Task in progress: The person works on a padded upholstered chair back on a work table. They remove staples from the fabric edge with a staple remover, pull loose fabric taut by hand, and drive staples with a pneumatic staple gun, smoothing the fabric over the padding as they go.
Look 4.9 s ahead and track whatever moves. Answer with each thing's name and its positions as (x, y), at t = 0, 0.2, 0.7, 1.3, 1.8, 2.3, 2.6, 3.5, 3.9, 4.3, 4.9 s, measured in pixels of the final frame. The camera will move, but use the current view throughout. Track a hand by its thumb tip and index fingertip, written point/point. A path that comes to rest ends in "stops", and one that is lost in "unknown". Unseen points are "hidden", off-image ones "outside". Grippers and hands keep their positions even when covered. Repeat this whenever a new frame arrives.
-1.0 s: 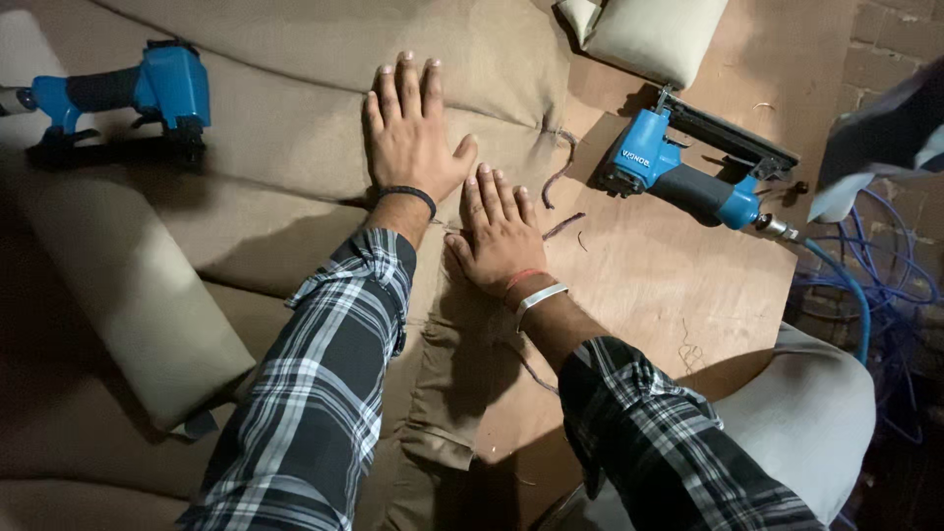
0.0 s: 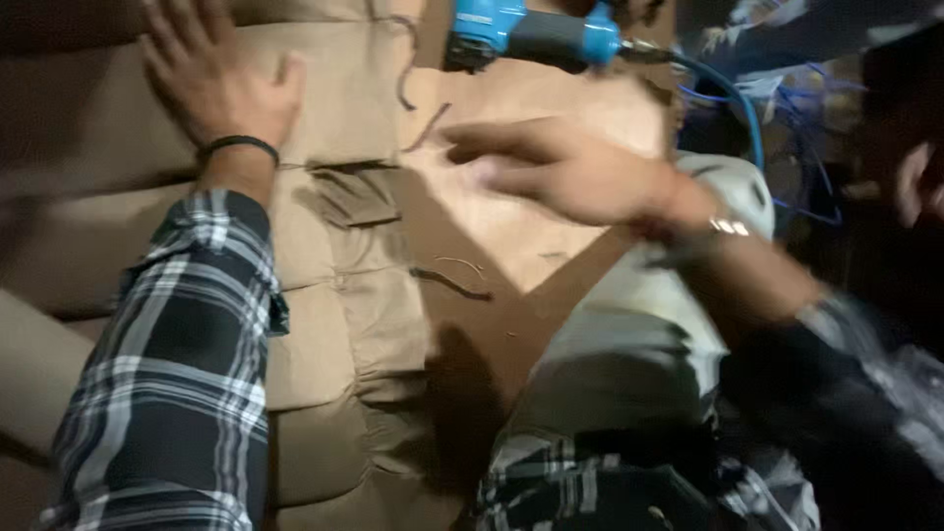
right hand: (488, 181)/(455, 133) (936, 109)/(791, 76) (722, 276)/(778, 215) (553, 388)/(535, 344) (510, 153)/(536, 81) (456, 163)/(477, 80) stops

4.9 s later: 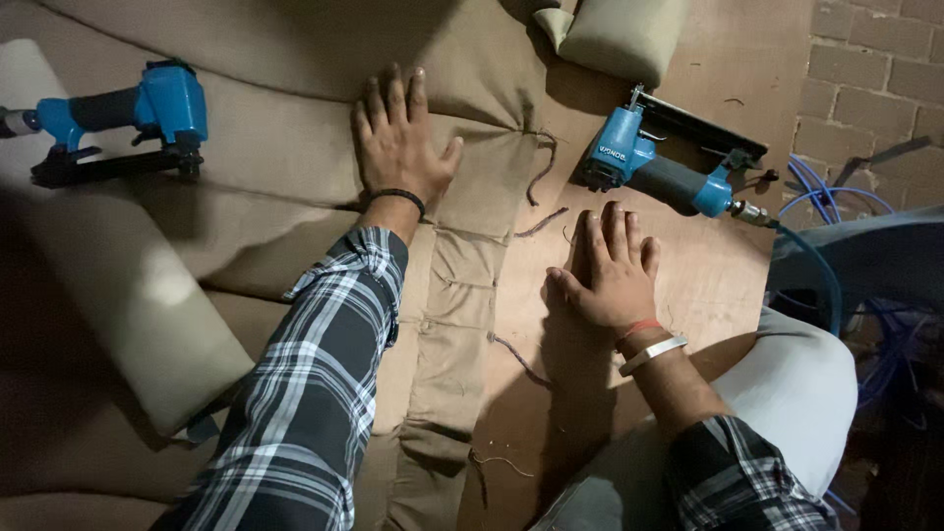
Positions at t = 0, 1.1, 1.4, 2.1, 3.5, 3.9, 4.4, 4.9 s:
tan upholstery fabric cover: (307, 189) (307, 189) (307, 189) (307, 189) (299, 175) (323, 180) (298, 168) (307, 173)
left hand: (454, 140)/(411, 67) (457, 140)/(414, 66) (456, 141)/(415, 66) (463, 138)/(421, 65) (409, 121)/(409, 117) (420, 132)/(419, 129) (369, 106)/(360, 92) (375, 109)/(367, 108)
right hand: (554, 273)/(594, 212) (555, 273)/(594, 212) (556, 274)/(595, 212) (562, 267)/(601, 206) (460, 209)/(473, 150) (413, 152)/(439, 112) (434, 143)/(441, 102) (394, 128)/(401, 82)

